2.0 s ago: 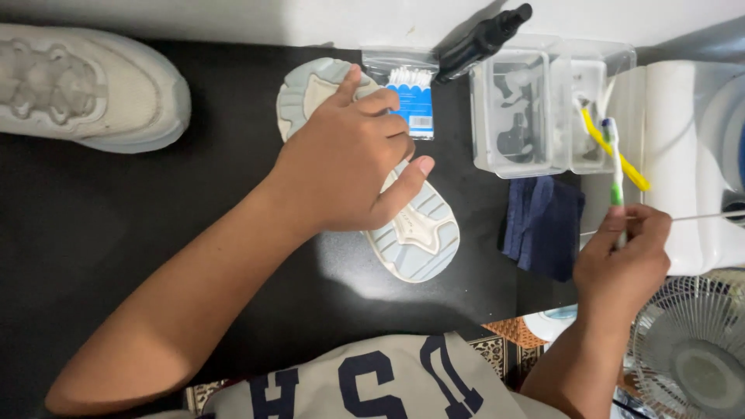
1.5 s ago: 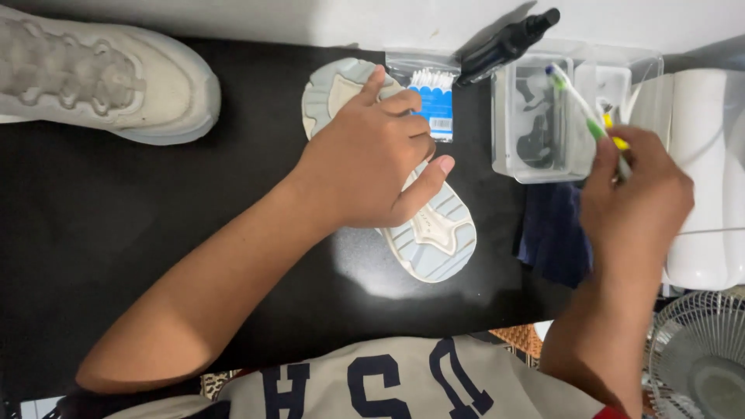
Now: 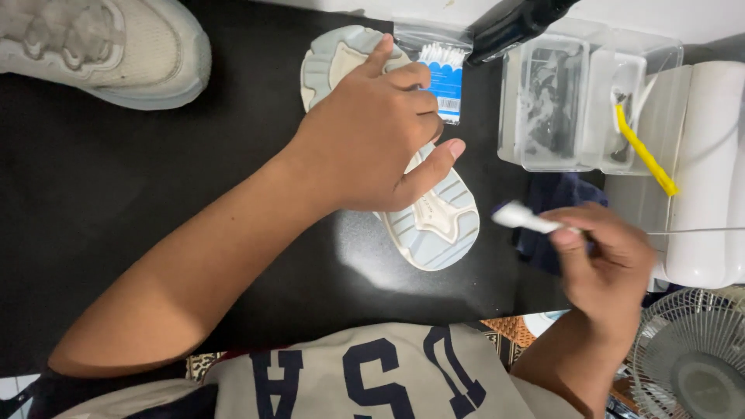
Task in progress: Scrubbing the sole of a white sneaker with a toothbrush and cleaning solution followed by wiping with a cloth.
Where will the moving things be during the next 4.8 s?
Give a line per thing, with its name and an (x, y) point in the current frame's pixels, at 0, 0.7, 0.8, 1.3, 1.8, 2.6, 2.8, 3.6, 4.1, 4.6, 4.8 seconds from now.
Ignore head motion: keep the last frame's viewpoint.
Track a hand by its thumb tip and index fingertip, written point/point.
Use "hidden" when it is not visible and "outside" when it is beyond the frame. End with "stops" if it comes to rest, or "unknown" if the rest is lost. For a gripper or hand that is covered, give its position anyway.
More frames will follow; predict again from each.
green and white toothbrush: (552, 226) (513, 226) (502, 232) (479, 244) (479, 252) (609, 200) (657, 164) (629, 138) stops
left hand: (458, 149)/(421, 144) (449, 171)/(396, 158) (451, 169)/(396, 157) (448, 167)/(395, 155) (449, 171)/(398, 156) (444, 168)/(409, 153) (441, 168)/(409, 154) (442, 163)/(408, 148) (444, 161)/(414, 148) (437, 161)/(413, 151) (437, 165)/(412, 148)
right hand: (558, 228)/(550, 219) (531, 227)/(517, 233) (519, 230)/(504, 242) (483, 245)/(471, 241) (480, 255)/(474, 249) (612, 211)/(605, 198) (660, 188)/(676, 163) (471, 266)/(447, 254) (475, 274)/(448, 257) (589, 307)/(571, 284) (610, 275)/(611, 267)

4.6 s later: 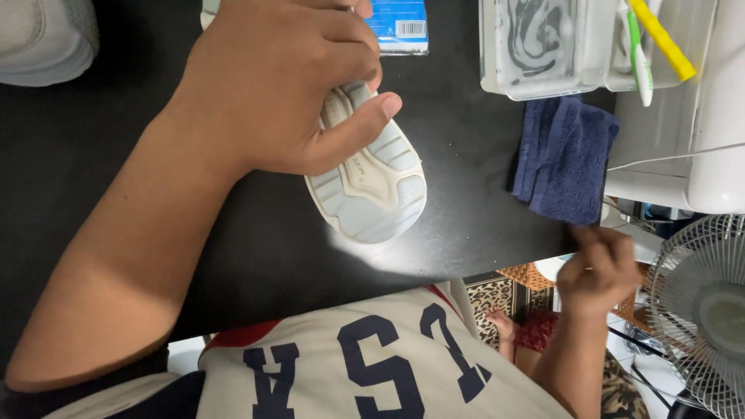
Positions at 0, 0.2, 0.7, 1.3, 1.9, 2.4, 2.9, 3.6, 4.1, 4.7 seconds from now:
green and white toothbrush: (634, 35) (634, 35) (634, 35) (634, 35) (634, 35) (634, 35) (634, 35) (634, 35) (670, 44) (646, 104)
right hand: (598, 248)/(577, 226) (622, 212)/(622, 203) (454, 283)/(439, 269) (541, 241)/(517, 234) (651, 221)/(645, 208) (648, 218)/(641, 207) (628, 240)/(597, 229) (679, 128)/(673, 138) (711, 57)/(684, 57) (671, 126)/(641, 137)

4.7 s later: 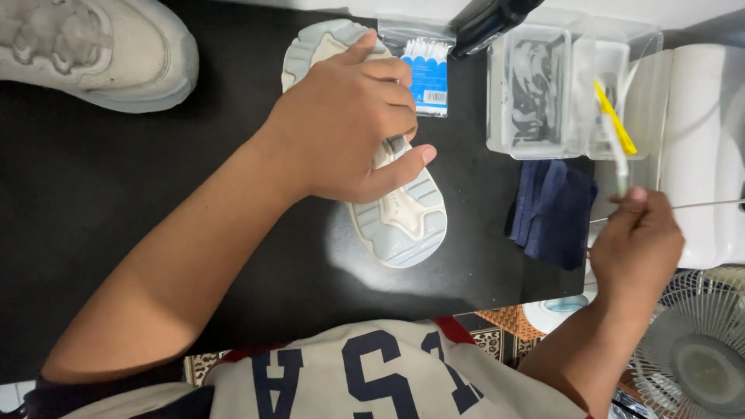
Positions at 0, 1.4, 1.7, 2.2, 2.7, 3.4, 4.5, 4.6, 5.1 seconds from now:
green and white toothbrush: (620, 172) (482, 220) (459, 225) (453, 224) (474, 205) (488, 210) (474, 217) (444, 236) (481, 214)
left hand: (430, 154)/(399, 142) (436, 157)/(401, 139) (434, 159)/(387, 146) (436, 163)/(392, 145) (443, 160)/(395, 144) (440, 161)/(393, 146) (447, 155)/(395, 142) stops
right hand: (641, 192)/(617, 199) (502, 221)/(503, 227) (471, 233)/(480, 230) (472, 227)/(474, 238) (500, 202)/(498, 217) (503, 209)/(507, 220) (494, 212)/(511, 224) (464, 236)/(468, 253) (499, 216)/(503, 219)

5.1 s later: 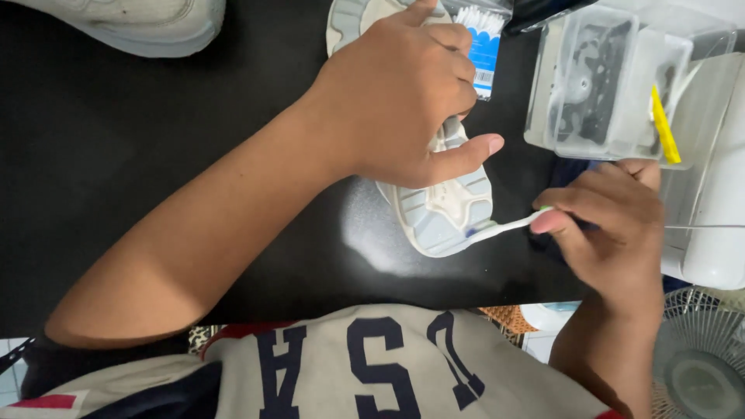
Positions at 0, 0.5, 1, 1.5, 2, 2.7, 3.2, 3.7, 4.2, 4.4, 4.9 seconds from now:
green and white toothbrush: (539, 216) (548, 214) (549, 217) (531, 199) (516, 218) (516, 212) (514, 217) (540, 189) (559, 170) (548, 187) (547, 218)
left hand: (497, 144)/(433, 123) (493, 143)/(433, 121) (494, 146)/(435, 121) (490, 147)/(437, 120) (498, 139)/(429, 124) (491, 130)/(434, 119) stops
right hand: (538, 215)/(537, 218) (542, 206)/(533, 230) (552, 211)/(541, 227) (527, 202)/(529, 212) (524, 214)/(530, 214) (503, 205)/(523, 212) (484, 211)/(510, 215) (520, 196)/(513, 207) (530, 172)/(539, 197) (525, 200)/(532, 213) (523, 227)/(517, 246)

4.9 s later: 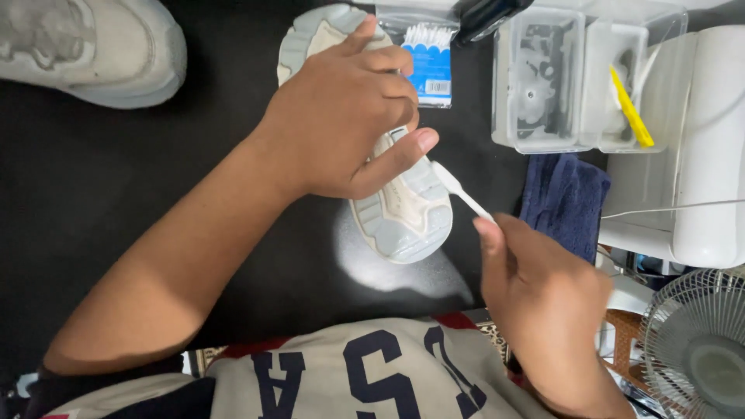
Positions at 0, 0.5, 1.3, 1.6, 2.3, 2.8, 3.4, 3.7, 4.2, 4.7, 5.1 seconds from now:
green and white toothbrush: (487, 216) (484, 222) (453, 221) (447, 232) (656, 146) (604, 118) stops
yellow brush with dark bristles: (630, 108) (630, 108) (630, 108) (630, 108) (630, 108) (631, 106) (668, 94) (673, 108) (684, 114) (686, 117) (524, 177)
left hand: (432, 138)/(400, 138) (430, 133)/(398, 136) (432, 134)/(401, 130) (427, 133)/(399, 133) (427, 136)/(394, 138) (428, 138)/(398, 132) (430, 135)/(402, 134) (428, 137)/(399, 135) (428, 135)/(400, 135) (417, 126)/(405, 142) (430, 127)/(402, 134)
right hand: (489, 226)/(491, 245) (485, 234)/(490, 252) (447, 218)/(485, 217) (448, 238)/(484, 226) (643, 159)/(656, 152) (627, 99)/(639, 98) (687, 105)/(698, 112) (695, 134)/(686, 118) (688, 153)/(704, 141) (693, 135)/(678, 118) (501, 170)/(545, 194)

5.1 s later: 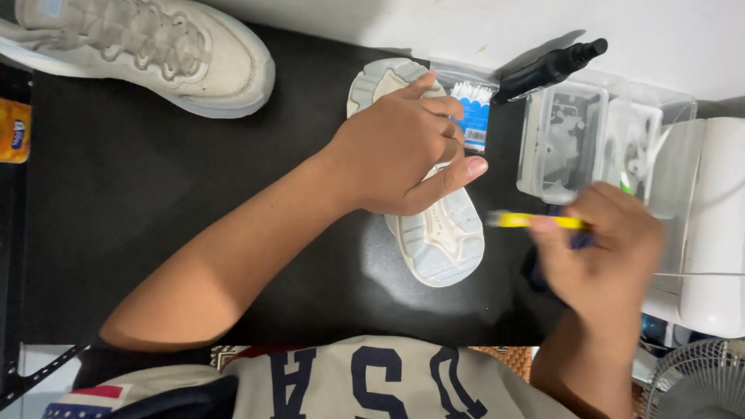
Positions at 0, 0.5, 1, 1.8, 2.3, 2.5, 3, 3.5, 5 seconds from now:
yellow brush with dark bristles: (555, 222) (501, 205) (515, 211) (512, 281) (503, 282) (519, 276) (527, 266) (546, 256) (527, 234)
left hand: (478, 169)/(445, 172) (483, 174)/(454, 162) (484, 173)/(451, 160) (482, 175)/(448, 165) (494, 175)/(440, 165) stops
right hand: (534, 214)/(569, 240) (470, 194)/(525, 215) (481, 208)/(541, 221) (486, 271)/(531, 307) (475, 284)/(493, 287) (497, 286)/(513, 288) (471, 278)/(493, 271) (537, 255)/(542, 257) (505, 233)/(506, 212)

